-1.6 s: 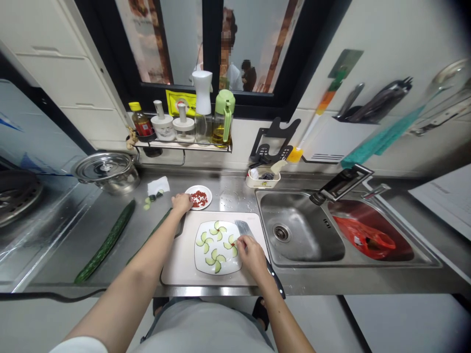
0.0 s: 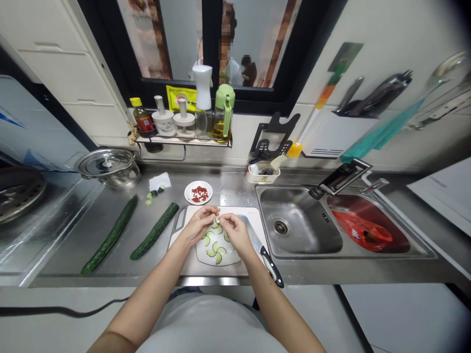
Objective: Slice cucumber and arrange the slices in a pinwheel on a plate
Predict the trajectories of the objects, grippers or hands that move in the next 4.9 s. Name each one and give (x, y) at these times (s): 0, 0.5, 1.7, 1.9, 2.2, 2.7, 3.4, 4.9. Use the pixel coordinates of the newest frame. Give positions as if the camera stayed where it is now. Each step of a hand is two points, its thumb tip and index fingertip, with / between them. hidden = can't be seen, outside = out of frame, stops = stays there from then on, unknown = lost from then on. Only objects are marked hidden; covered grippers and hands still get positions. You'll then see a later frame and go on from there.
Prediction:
small red chili piece: (217, 216) (219, 221) (217, 239) (217, 240) (217, 243) (215, 250) hidden hidden
left hand: (216, 215)/(214, 213) (219, 224)/(218, 219) (214, 237)/(214, 242) (215, 238)/(214, 243) (212, 241)/(212, 243) (212, 248)/(213, 247) (211, 248)/(213, 248) (215, 249)/(215, 249)
right hand: (221, 219)/(220, 221) (220, 220)/(219, 222) (219, 238)/(216, 239) (219, 238)/(216, 240) (220, 243)/(218, 246) (219, 248)/(219, 252) (222, 245)/(222, 248) (220, 248)/(220, 251)

